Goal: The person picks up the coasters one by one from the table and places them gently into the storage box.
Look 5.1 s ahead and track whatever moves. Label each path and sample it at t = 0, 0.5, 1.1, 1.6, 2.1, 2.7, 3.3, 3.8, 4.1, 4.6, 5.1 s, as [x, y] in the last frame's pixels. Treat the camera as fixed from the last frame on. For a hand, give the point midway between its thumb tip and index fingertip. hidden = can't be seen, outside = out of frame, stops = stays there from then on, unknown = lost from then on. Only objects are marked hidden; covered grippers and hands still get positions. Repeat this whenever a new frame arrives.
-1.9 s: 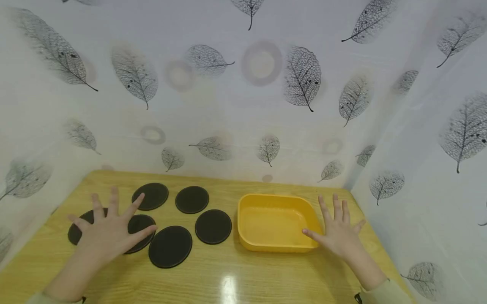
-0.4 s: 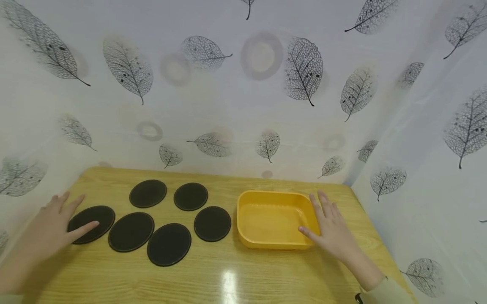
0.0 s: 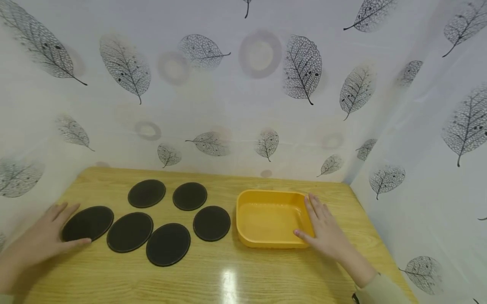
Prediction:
round black coaster: [88, 225] [88, 225] [89, 222] [93, 221] [99, 210] [147, 195] [197, 194] [231, 197] [250, 202] [263, 216] [259, 223]
left hand: [83, 220] [81, 225] [83, 222] [85, 222] [93, 213] [143, 196] [194, 192] [228, 196] [246, 201] [261, 215] [260, 221]

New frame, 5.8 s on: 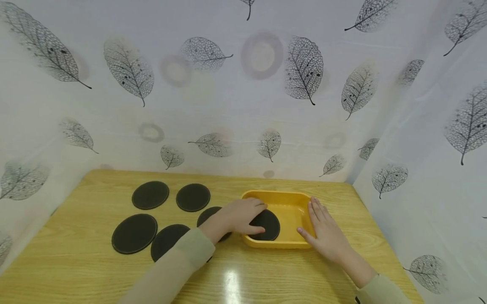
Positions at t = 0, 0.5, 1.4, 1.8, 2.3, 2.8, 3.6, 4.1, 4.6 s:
round black coaster: [135, 234] [135, 234] [135, 234] [135, 234] [135, 234] [135, 234] [135, 232] [136, 231] [151, 226]
left hand: [265, 218] [243, 216] [176, 208] [160, 212] [146, 223] [141, 233] [140, 231] [141, 230] [155, 225]

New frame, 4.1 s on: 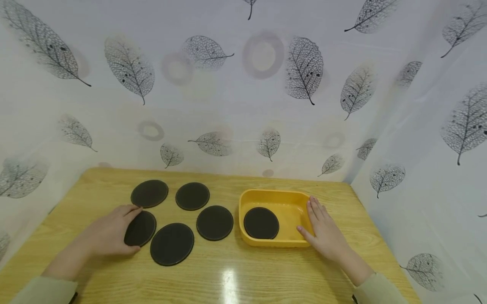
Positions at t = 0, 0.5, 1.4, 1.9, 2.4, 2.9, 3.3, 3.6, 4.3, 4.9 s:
round black coaster: [136, 230] [151, 225] [201, 213] [229, 213] [253, 210] [266, 216] [265, 221] [262, 223] stops
left hand: [141, 229] [154, 223] [204, 213] [233, 212] [256, 211] [270, 217] [271, 221] [269, 223] [266, 218] [241, 215]

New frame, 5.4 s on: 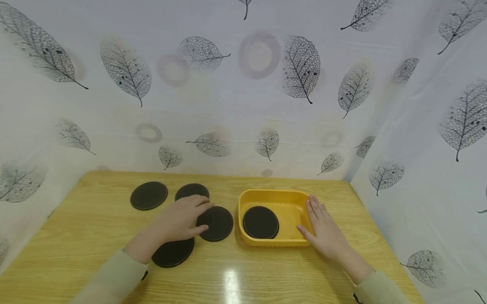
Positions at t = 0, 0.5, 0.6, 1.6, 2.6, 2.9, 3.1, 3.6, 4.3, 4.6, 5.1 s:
round black coaster: [173, 247] [173, 247] [173, 247] [173, 247] [175, 244] [179, 241] [184, 236] [201, 226] [234, 218] [249, 215] [266, 215]
left hand: [210, 217] [191, 224] [187, 226] [177, 245] [176, 244] [180, 241] [186, 236] [203, 226] [237, 218] [251, 215] [268, 214]

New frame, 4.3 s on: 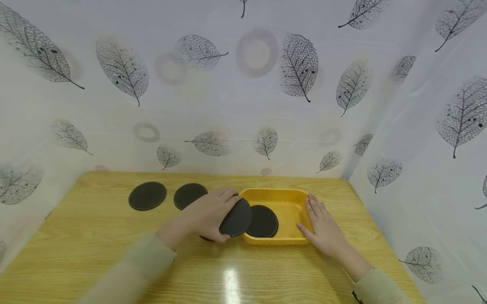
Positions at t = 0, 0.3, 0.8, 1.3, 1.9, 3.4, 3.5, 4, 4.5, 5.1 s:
round black coaster: [233, 217] [248, 214] [265, 213] [264, 219] stops
left hand: [236, 217] [250, 214] [267, 213] [268, 218] [268, 219] [232, 208] [228, 209] [220, 218] [219, 225] [218, 224]

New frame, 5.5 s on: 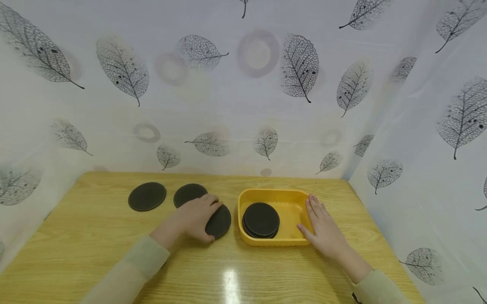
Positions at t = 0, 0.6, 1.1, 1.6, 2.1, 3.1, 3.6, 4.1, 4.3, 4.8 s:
round black coaster: [215, 221] [225, 207] [244, 205] [261, 212] [262, 218] stops
left hand: [218, 220] [227, 207] [247, 206] [265, 211] [267, 218] [262, 214] [252, 205] [228, 197] [219, 196] [206, 195]

